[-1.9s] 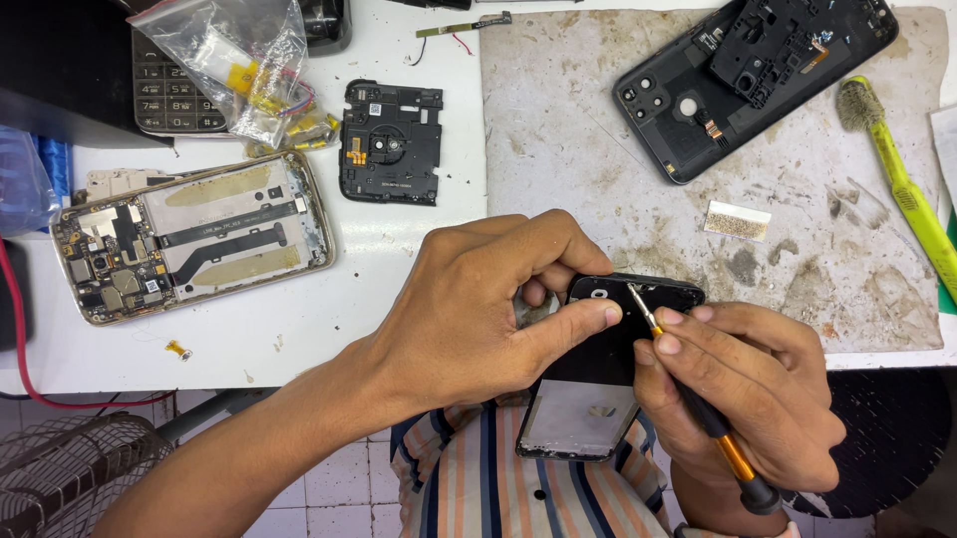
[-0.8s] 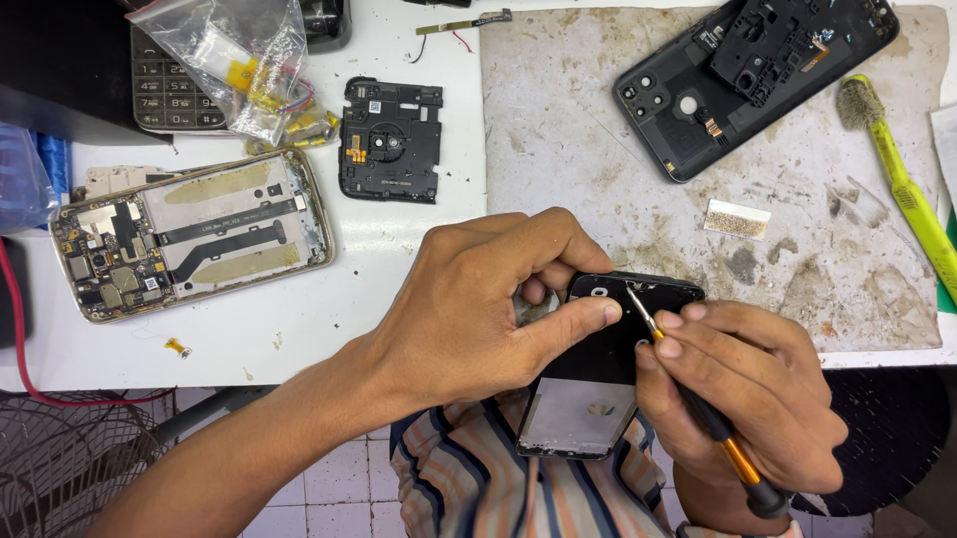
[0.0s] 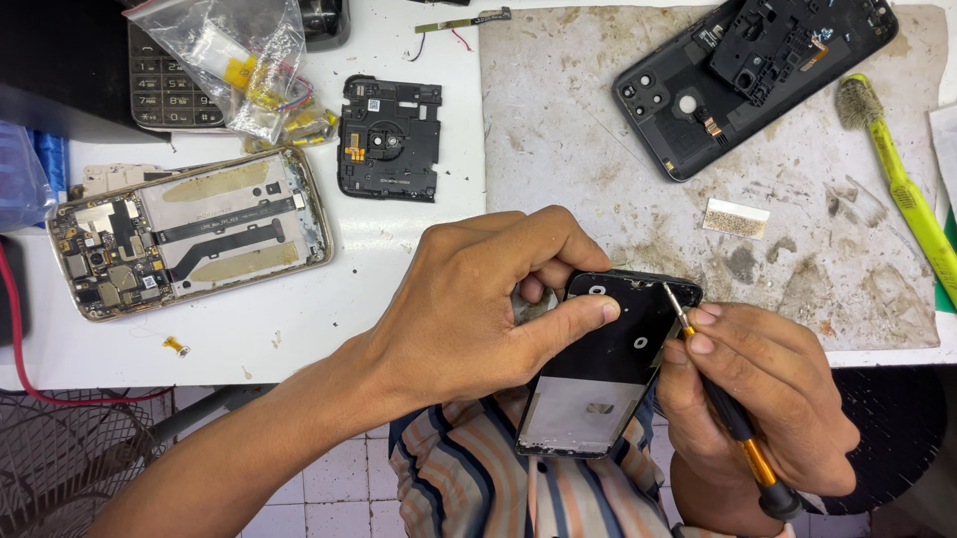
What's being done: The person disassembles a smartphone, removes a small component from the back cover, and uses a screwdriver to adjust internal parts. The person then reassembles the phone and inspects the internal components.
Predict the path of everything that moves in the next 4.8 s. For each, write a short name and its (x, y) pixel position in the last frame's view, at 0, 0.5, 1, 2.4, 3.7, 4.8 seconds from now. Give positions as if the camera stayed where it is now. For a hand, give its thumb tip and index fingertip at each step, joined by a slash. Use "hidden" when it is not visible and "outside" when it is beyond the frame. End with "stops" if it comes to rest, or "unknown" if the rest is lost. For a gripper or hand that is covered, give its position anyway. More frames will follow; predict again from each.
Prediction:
black and orange screwdriver: (727, 407) (734, 409) (840, 472) (844, 215) stops
right hand: (673, 329)/(705, 338) (674, 329)/(705, 337) (804, 389)/(813, 378) (727, 272)/(761, 268) (671, 320)/(736, 283) (818, 286)/(844, 254)

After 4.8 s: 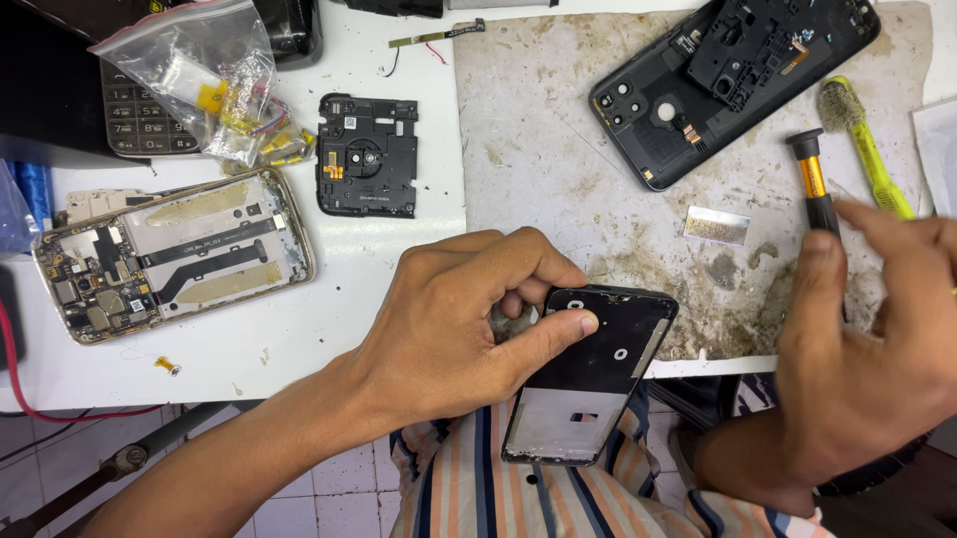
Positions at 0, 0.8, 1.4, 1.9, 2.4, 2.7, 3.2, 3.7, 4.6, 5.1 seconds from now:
black smartphone chassis: (583, 375) (581, 374) (581, 374) (582, 374) (582, 374) (582, 374) (584, 371) (585, 372) (606, 340) (614, 398)
black and orange screwdriver: (821, 214) (710, 417) (707, 411) (705, 410) (707, 414) (702, 412) (838, 338) (815, 226) (846, 247) (846, 247)
left hand: (586, 325)/(570, 289) (586, 323)/(571, 288) (588, 325)/(573, 289) (586, 321)/(571, 289) (589, 318)/(573, 287) (586, 321)/(572, 287) (580, 314)/(567, 282) (580, 313)/(569, 284) (594, 308)/(588, 243) (630, 499)/(623, 210)
right hand: (803, 283)/(828, 252) (674, 371)/(674, 342) (671, 370)/(661, 347) (651, 346)/(674, 338) (655, 333)/(671, 331) (647, 335)/(682, 346) (800, 301)/(846, 301) (859, 270)/(840, 240) (663, 302)/(670, 265) (641, 433)/(693, 352)

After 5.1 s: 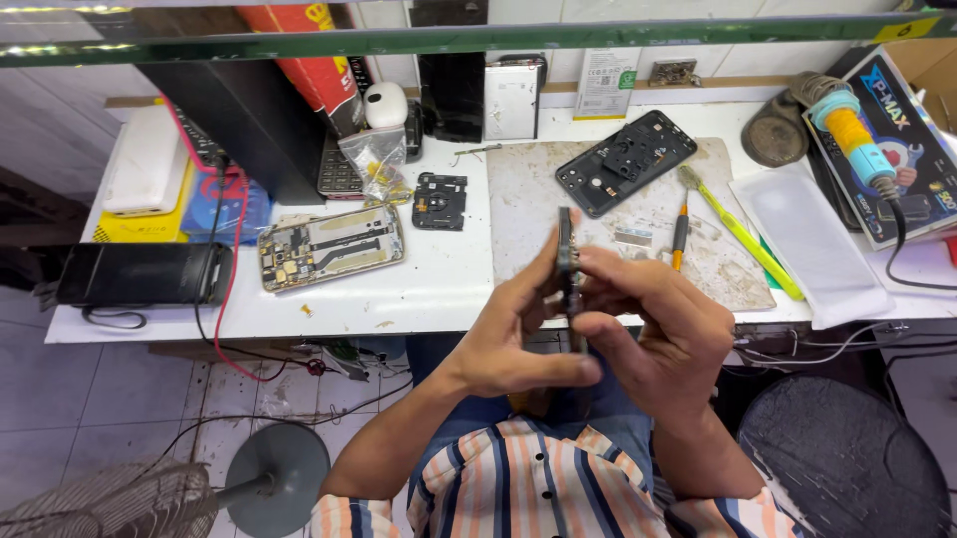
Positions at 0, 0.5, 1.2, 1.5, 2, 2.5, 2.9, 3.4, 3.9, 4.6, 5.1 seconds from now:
black smartphone chassis: (573, 306) (544, 346) (553, 347) (553, 351) (557, 351) (560, 338) (564, 345) (573, 349) (580, 350) (590, 326) (594, 334)
left hand: (588, 371)/(572, 222) (523, 371)/(593, 285) (543, 378)/(596, 311) (548, 381)/(601, 312) (552, 382)/(595, 324) (543, 362)/(598, 315) (542, 364)/(595, 331) (552, 377)/(601, 342) (555, 377)/(608, 327) (551, 290)/(568, 265) (556, 303)/(570, 281)
right hand: (582, 304)/(604, 264) (556, 319)/(585, 256) (557, 317)/(586, 264) (561, 326)/(583, 266) (562, 319)/(580, 259) (562, 313)/(581, 263) (564, 320)/(583, 272) (566, 336)/(591, 282) (583, 328)/(616, 275) (623, 310)/(642, 270) (632, 297)/(632, 274)

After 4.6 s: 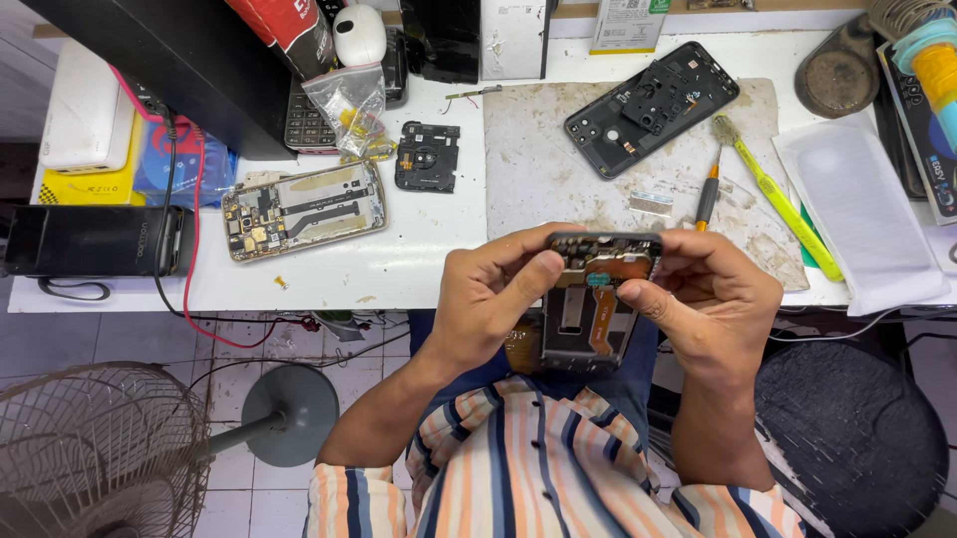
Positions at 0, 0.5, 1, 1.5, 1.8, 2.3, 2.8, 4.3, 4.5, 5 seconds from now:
black smartphone chassis: (595, 302) (599, 310) (600, 312) (596, 312) (596, 313) (593, 320) (592, 322) (584, 275) (544, 254) (557, 227)
left hand: (553, 265)/(574, 233) (558, 278)/(575, 250) (558, 290)/(573, 252) (579, 296)/(581, 253) (578, 299)/(578, 259) (586, 299)/(583, 275) (581, 294)/(581, 279) (553, 282)/(521, 182) (515, 263)/(444, 166) (536, 254)/(439, 156)
right hand: (633, 283)/(658, 238) (645, 270)/(647, 242) (647, 276)/(648, 253) (654, 275)/(651, 255) (651, 277)/(647, 259) (638, 277)/(642, 259) (630, 282)/(633, 265) (625, 273)/(628, 236) (695, 217)/(713, 193) (569, 297)/(632, 197)

